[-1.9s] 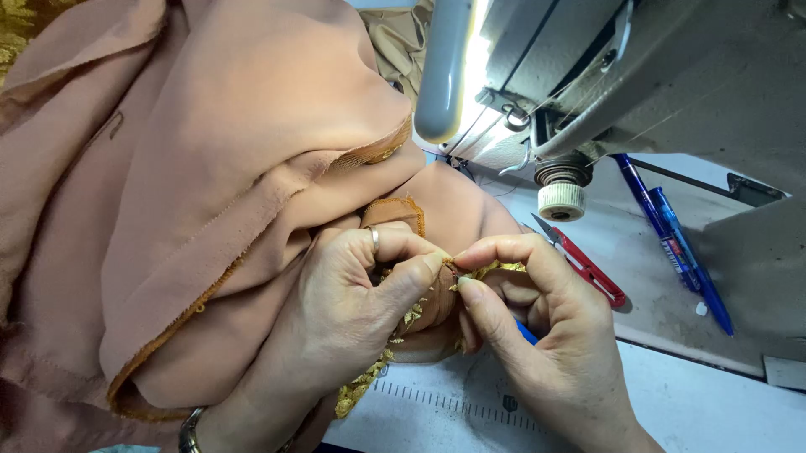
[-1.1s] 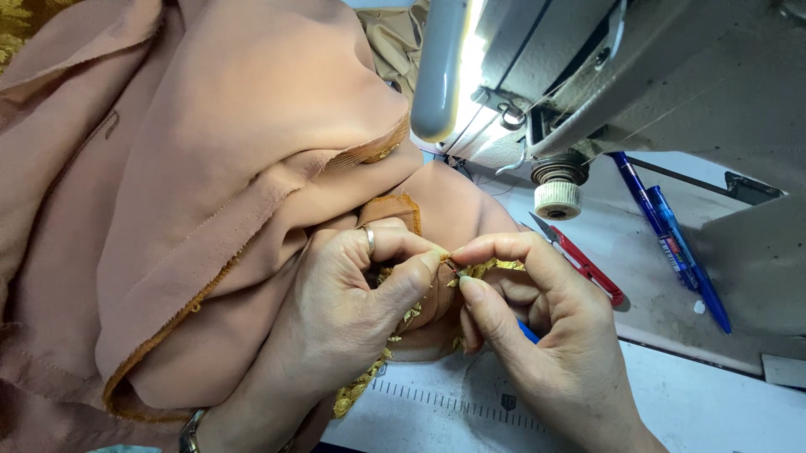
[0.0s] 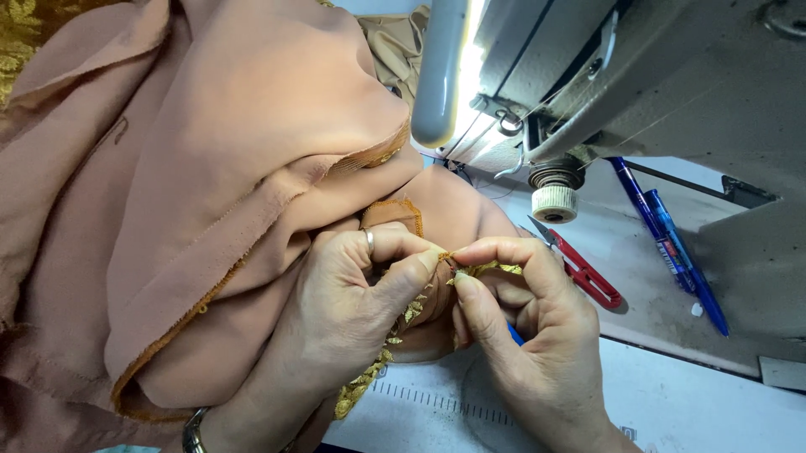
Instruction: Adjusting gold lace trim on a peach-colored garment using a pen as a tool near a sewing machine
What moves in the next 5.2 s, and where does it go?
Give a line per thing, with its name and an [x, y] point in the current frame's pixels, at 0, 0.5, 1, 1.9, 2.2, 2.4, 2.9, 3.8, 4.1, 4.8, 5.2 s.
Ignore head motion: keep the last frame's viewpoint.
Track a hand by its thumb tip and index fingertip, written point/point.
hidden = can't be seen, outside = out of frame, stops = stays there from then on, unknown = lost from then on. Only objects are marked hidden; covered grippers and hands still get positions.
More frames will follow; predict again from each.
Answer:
peach garment with gold lace: [229, 204] [230, 208] [230, 208] [236, 208] [231, 208] [231, 210] [229, 211] [220, 190] [203, 199] [216, 210] [227, 220]
blue seam ripper: [511, 330] [512, 332] [512, 332] [518, 301] [520, 290] [510, 292] [508, 291] [490, 305] [465, 319] [504, 290] [511, 294]
left hand: [434, 259]/[445, 283] [434, 266]/[448, 286] [438, 274]/[454, 291] [441, 267]/[448, 276] [448, 263]/[448, 271] [441, 270]/[465, 263] [447, 274]/[464, 242] [425, 286]/[440, 207] [398, 273]/[417, 250] [422, 278]/[426, 292] [449, 298]/[446, 294]
right hand: [461, 285]/[458, 262] [462, 285]/[459, 263] [462, 283]/[462, 268] [514, 261]/[492, 247] [479, 271]/[477, 262] [465, 276]/[461, 264] [449, 277]/[450, 265] [441, 291]/[455, 304] [416, 315]/[430, 323] [453, 281]/[465, 294] [470, 280]/[471, 294]

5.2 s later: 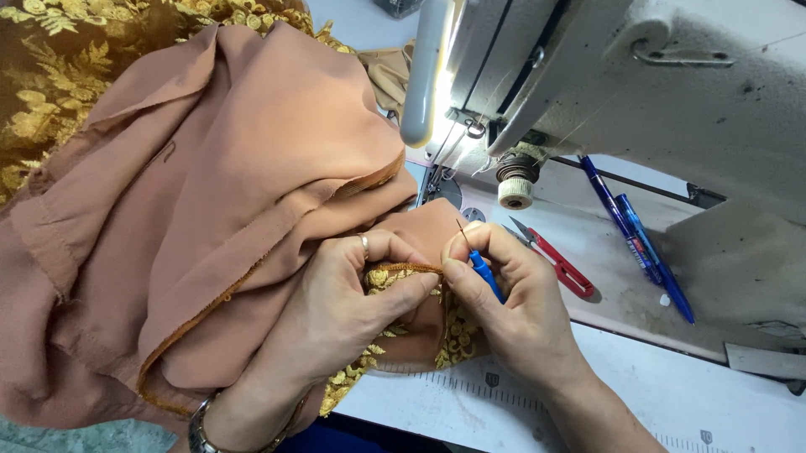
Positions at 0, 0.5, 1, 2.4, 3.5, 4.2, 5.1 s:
peach garment with gold lace: [246, 208] [246, 209] [214, 197] [236, 210] stops
blue seam ripper: [484, 272] [479, 269] [484, 266] [483, 302] stops
left hand: [431, 277]/[430, 274] [426, 278]/[428, 280] [378, 254]/[364, 259] [406, 259]/[421, 262] stops
right hand: [448, 260]/[451, 273] [452, 266]/[455, 276] [441, 257]/[453, 272] [436, 272]/[428, 256] [433, 272]/[429, 256] [428, 270]/[426, 256] [433, 275]/[429, 259]

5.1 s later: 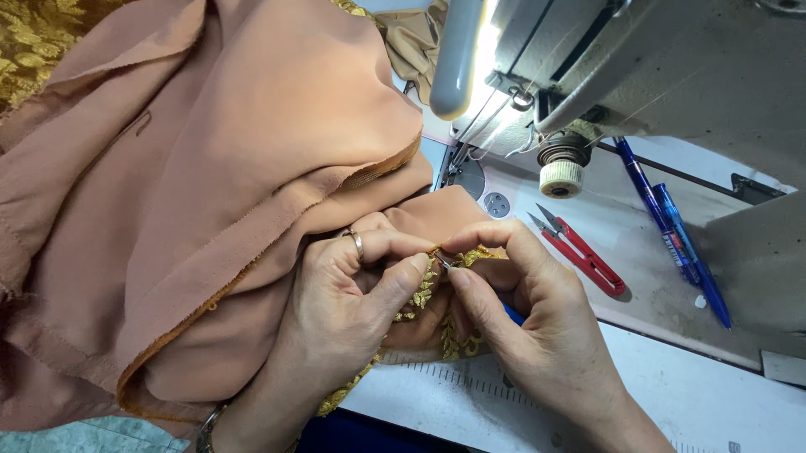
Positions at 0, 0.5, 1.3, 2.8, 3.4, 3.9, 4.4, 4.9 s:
blue seam ripper: [506, 308] [508, 309] [507, 311] [562, 284] [514, 289] [527, 278] [527, 282] [512, 294]
left hand: [427, 259]/[444, 257] [430, 258]/[446, 258] [427, 254]/[446, 277] [438, 280]/[433, 277] [457, 278]/[453, 276] [445, 266]/[443, 275] [431, 299]/[410, 323] [456, 288]/[451, 297]
right hand: [454, 277]/[450, 258] [455, 276]/[448, 255] [458, 277]/[451, 260] [554, 232]/[521, 243] [444, 298]/[457, 267] [466, 264]/[478, 272] [482, 268]/[489, 278] [474, 280]/[476, 290]

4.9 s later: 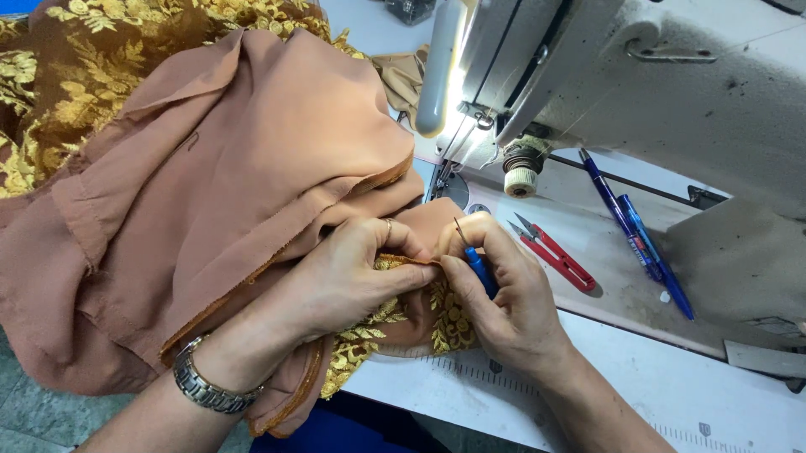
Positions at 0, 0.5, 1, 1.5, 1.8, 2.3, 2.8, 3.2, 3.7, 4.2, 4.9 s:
blue seam ripper: [479, 267] [491, 260] [505, 270] [495, 254] [490, 255] [505, 249] [504, 253] [498, 272] [485, 256] [496, 256] [499, 270]
left hand: [436, 271]/[432, 279] [417, 263]/[423, 268] [426, 266]/[424, 272] [409, 285]/[370, 276] [427, 279]/[431, 249] [415, 267]/[384, 286] [432, 275]/[423, 294] [411, 257]/[411, 258] [426, 271]/[412, 279] [433, 291]/[431, 284] [399, 268]/[402, 281]
right hand: [447, 256]/[450, 266] [457, 252]/[461, 262] [458, 270]/[467, 276] [466, 256]/[473, 265] [458, 254]/[465, 263] [467, 248]/[477, 260] [470, 252]/[479, 265] [445, 281]/[449, 287] [455, 253]/[463, 274] [462, 253]/[467, 272] [468, 279]/[474, 287]

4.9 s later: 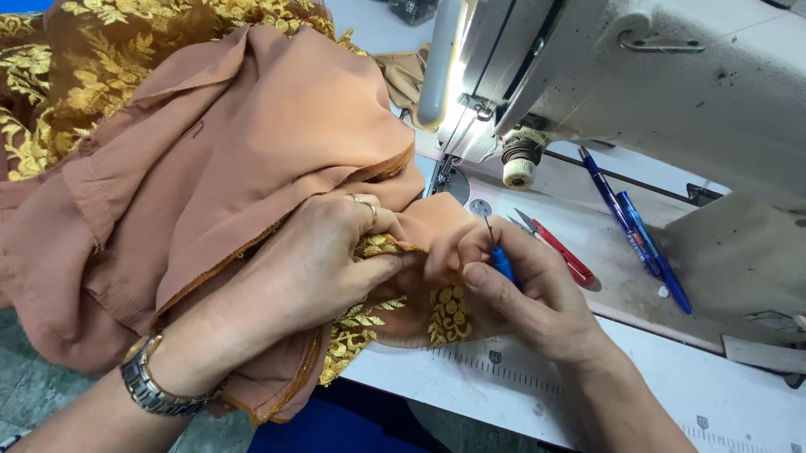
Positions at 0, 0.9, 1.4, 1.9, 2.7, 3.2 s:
peach garment with gold lace: [254, 184] [245, 174] [239, 174] [243, 155] [234, 191] [218, 176]
blue seam ripper: [500, 262] [519, 242] [537, 235] [527, 236] [520, 239] [526, 232]
left hand: [403, 260]/[405, 273] [407, 246]/[424, 244] [296, 160]/[284, 167] [344, 282]/[344, 229] [469, 341]/[476, 280] [359, 242]/[353, 241]
right hand: [470, 269]/[475, 278] [484, 236]/[488, 253] [499, 229]/[503, 245] [494, 230]/[497, 245] [487, 231]/[491, 246] [494, 223]/[498, 243]

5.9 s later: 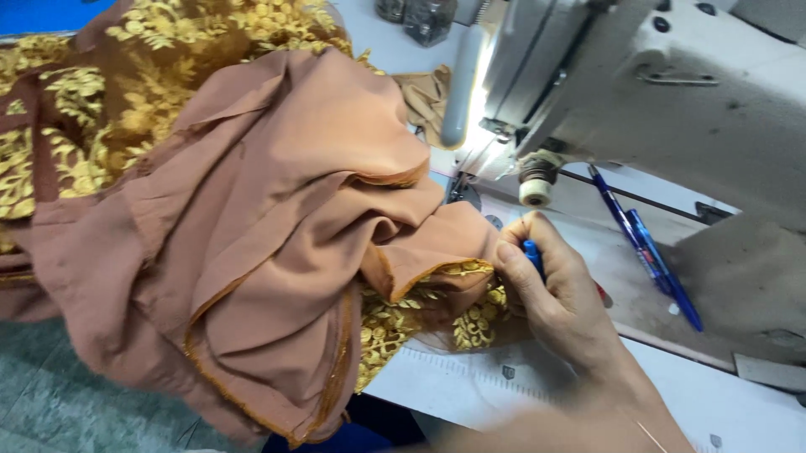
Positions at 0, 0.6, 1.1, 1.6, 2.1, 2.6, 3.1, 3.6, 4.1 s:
peach garment with gold lace: [258, 195] [289, 193] stops
blue seam ripper: [533, 255] [542, 264] [518, 264] [525, 266] [536, 273] [504, 270] [523, 266] [526, 264] [517, 268]
left hand: [516, 431]/[547, 408] [470, 263]/[448, 283] [450, 278]/[429, 289] [448, 282]/[439, 277] [439, 270]/[428, 271] [450, 287]/[433, 294] [456, 288]/[442, 295] [433, 270]/[424, 269] [438, 274]/[440, 268]
right hand: [502, 248]/[508, 265] [510, 258]/[511, 275] [486, 260]/[493, 279] [490, 259]/[498, 278] [483, 277]/[492, 279] [475, 271]/[481, 287] [493, 269]/[500, 286] [498, 261]/[506, 279] [474, 274]/[489, 272]

